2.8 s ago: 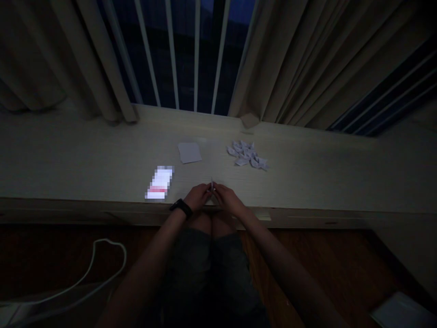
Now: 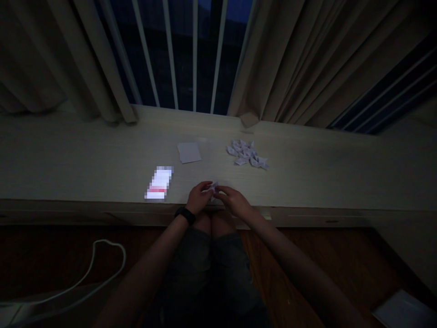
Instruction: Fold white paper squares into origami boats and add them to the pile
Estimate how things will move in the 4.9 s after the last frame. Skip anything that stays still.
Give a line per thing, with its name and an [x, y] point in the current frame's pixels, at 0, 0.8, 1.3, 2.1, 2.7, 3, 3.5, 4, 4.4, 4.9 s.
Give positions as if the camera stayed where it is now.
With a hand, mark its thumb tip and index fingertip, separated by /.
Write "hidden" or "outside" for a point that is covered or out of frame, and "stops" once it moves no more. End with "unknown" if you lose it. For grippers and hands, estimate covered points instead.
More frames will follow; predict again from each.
right hand: [222, 199]/[213, 195] [221, 195]/[215, 193] [217, 192]/[217, 190] [215, 193]/[214, 190] [219, 191]/[218, 190] [220, 190]/[217, 190] [219, 188]/[220, 187] [220, 191]/[214, 188] [216, 195]/[211, 190] [217, 197]/[211, 188]

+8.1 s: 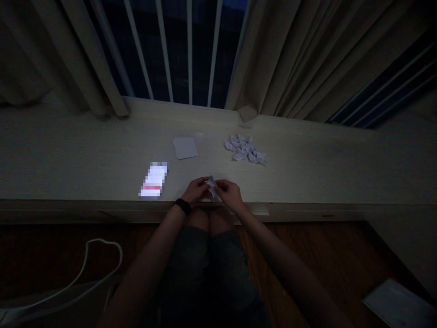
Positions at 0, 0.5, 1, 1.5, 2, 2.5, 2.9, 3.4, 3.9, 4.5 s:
white origami paper boat: [212, 187] [212, 189] [213, 187] [214, 187] [250, 159] stops
left hand: [213, 185]/[214, 180] [210, 186]/[212, 181] [212, 187]/[214, 182] [216, 187]/[217, 183] [205, 188]/[207, 185] [206, 188]/[207, 185] [206, 188]/[207, 185] [195, 166]/[195, 161] [191, 156]/[190, 155] [188, 145]/[186, 146]
right hand: [215, 187]/[213, 184] [218, 186]/[217, 180] [217, 187]/[216, 187] [219, 188]/[217, 186] [251, 160]/[249, 160] [251, 157]/[251, 155] [246, 167]/[245, 168] [230, 178]/[229, 179] stops

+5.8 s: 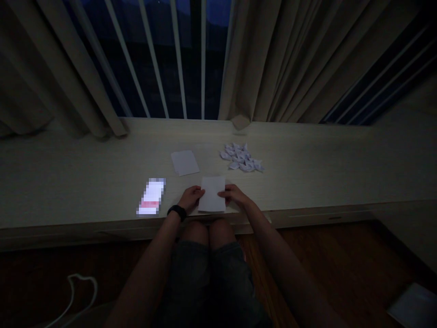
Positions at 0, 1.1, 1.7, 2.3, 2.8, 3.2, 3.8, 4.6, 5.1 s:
white paper square: [212, 194] [216, 190] [214, 195] [215, 201] [216, 193] [216, 197] [216, 201] stops
right hand: [219, 195]/[218, 195] [223, 193]/[220, 189] [221, 195]/[215, 189] [216, 197]/[212, 186] [216, 191]/[219, 180] [217, 195]/[217, 181] [214, 191]/[217, 188] stops

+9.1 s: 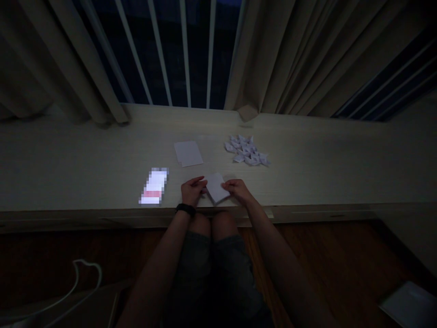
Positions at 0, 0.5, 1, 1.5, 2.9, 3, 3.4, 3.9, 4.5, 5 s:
white paper square: [216, 188] [216, 183] [214, 182] [216, 179] [215, 188] [215, 187] [215, 187] [218, 188] [218, 192] [219, 191]
left hand: [208, 182]/[204, 178] [211, 184]/[208, 186] [208, 181]/[206, 184] [212, 185]/[209, 185] [217, 204]/[220, 196] [216, 204]/[220, 195] [217, 204]/[220, 195] [215, 186]/[222, 177] [219, 187]/[224, 179] [219, 186]/[220, 175]
right hand: [223, 185]/[223, 189] [222, 184]/[222, 189] [220, 187]/[221, 188] [223, 182]/[225, 177] [222, 179]/[222, 179] unknown

